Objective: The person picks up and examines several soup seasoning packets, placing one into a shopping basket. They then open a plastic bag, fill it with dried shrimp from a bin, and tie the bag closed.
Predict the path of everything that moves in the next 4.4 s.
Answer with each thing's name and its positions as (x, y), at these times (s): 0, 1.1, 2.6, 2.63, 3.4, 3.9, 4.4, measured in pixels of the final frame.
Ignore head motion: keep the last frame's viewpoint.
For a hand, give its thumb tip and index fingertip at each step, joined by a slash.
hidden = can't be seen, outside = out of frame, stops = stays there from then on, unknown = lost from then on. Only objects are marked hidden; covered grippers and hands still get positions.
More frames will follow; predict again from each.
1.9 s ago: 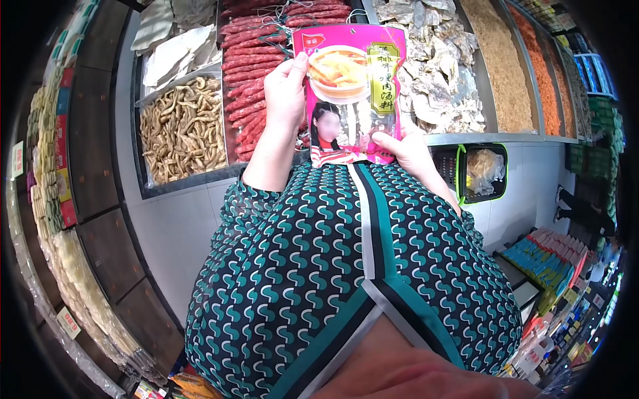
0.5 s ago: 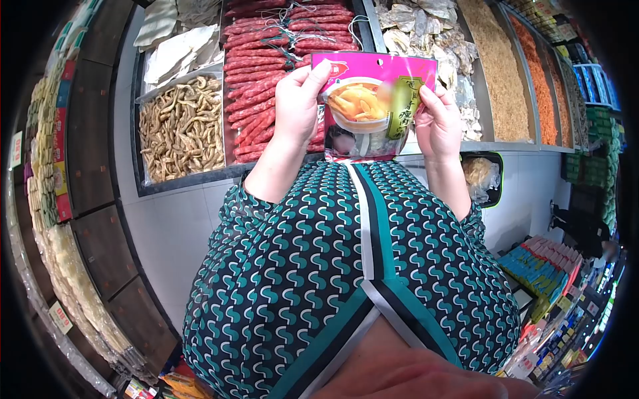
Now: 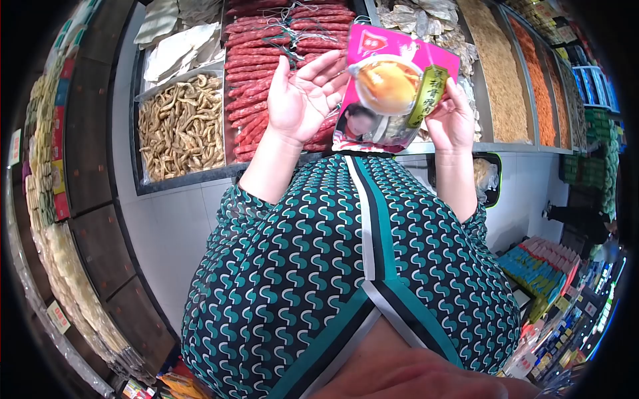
pink soup seasoning packet: (393, 91) (368, 67) (378, 57) (378, 57) (382, 61) (379, 42) (353, 50)
left hand: (284, 56)/(335, 51) (334, 78)/(337, 83) (354, 108)/(342, 60) (354, 108)/(341, 60) (353, 113)/(341, 64) (357, 115)/(340, 67) (344, 86)/(358, 71)
right hand: (452, 82)/(445, 78) (416, 101)/(404, 103) (403, 114)/(401, 103) (401, 114)/(400, 102) (395, 121)/(403, 98) (401, 113)/(403, 96) (371, 140)/(375, 116)

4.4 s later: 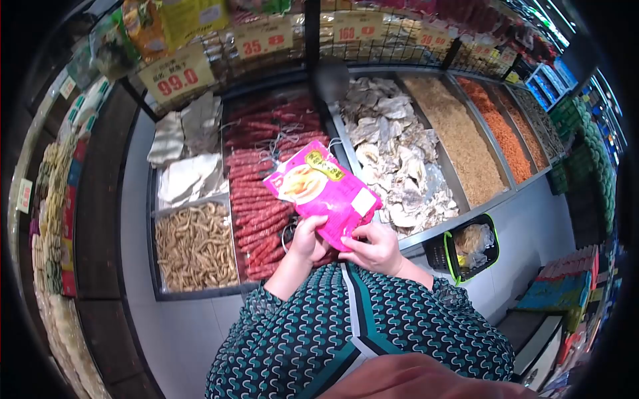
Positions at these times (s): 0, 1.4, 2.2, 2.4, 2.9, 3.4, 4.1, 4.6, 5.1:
pink soup seasoning packet: (324, 193) outside outside outside stops
left hand: (325, 216)/(334, 200) (368, 210)/(353, 198) (374, 214)/(355, 204) (371, 226)/(355, 216) (370, 241)/(360, 228) (346, 298)/(340, 285) (336, 316)/(333, 302) (345, 300)/(342, 287) (405, 253)/(400, 244)
right hand: (350, 254)/(349, 237) (473, 6)/(466, 3) (440, 1)/(437, 5) (435, 20)/(441, 22) (440, 157)/(441, 145) (406, 262)/(412, 245) (397, 290)/(404, 272) (405, 276)/(412, 260) (447, 243)/(451, 229)

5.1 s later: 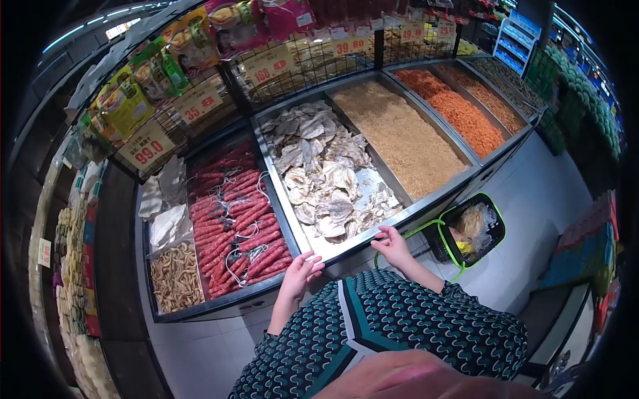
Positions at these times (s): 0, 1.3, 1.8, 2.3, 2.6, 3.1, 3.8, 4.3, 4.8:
left hand: (311, 260)/(312, 253) (348, 197)/(346, 194) (298, 208)/(297, 206) (313, 202)/(311, 201) (336, 192)/(334, 190) (420, 205)/(420, 204) (505, 284)/(502, 281) (512, 246)/(507, 241) (509, 229)/(500, 223)
right hand: (372, 244)/(379, 229) (393, 83)/(395, 71) (316, 13)/(330, 5) (340, 42)/(344, 34) (440, 152)/(445, 147) (452, 271)/(457, 271) (482, 341)/(485, 340) (509, 305)/(512, 304) (524, 264)/(526, 261)

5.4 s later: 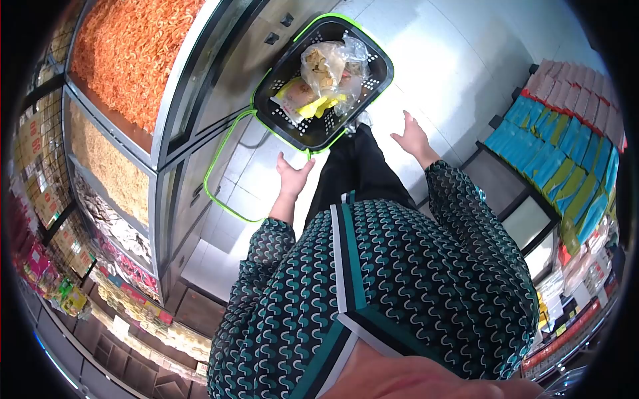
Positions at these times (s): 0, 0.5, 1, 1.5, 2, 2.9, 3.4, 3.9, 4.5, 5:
clear plastic bag of dried shrimp: (349, 90) (349, 90) (347, 91) (340, 96) (314, 120) (267, 196) (242, 228) (176, 228) (144, 196) (121, 192)
left hand: (312, 162)/(278, 153) (326, 130)/(292, 125) (320, 153)/(296, 146) (315, 158)/(290, 144) (322, 173)/(287, 146) (246, 239)/(244, 234) (225, 288)/(203, 277) (170, 280)/(168, 255) (141, 240)/(139, 222) (120, 235)/(117, 219)
right hand: (394, 136)/(406, 113) (361, 66)/(348, 44) (342, 98)/(346, 89) (351, 105)/(344, 103) (331, 140)/(315, 132) (288, 265)/(269, 239) (240, 263)/(240, 251) (170, 266)/(174, 256) (146, 253)/(130, 223) (112, 229)/(105, 209)

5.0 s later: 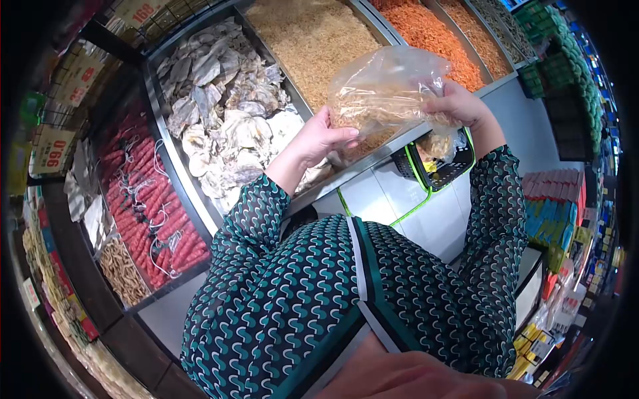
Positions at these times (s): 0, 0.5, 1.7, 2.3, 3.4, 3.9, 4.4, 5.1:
clear plastic bag of dried shrimp: (385, 95) (357, 42) outside outside outside outside outside outside
left hand: (356, 130)/(352, 108) (317, 9)/(311, 7) outside outside outside outside outside outside
right hand: (426, 110)/(411, 83) (409, 21)/(403, 15) outside outside outside outside outside (370, 22)/(375, 9)

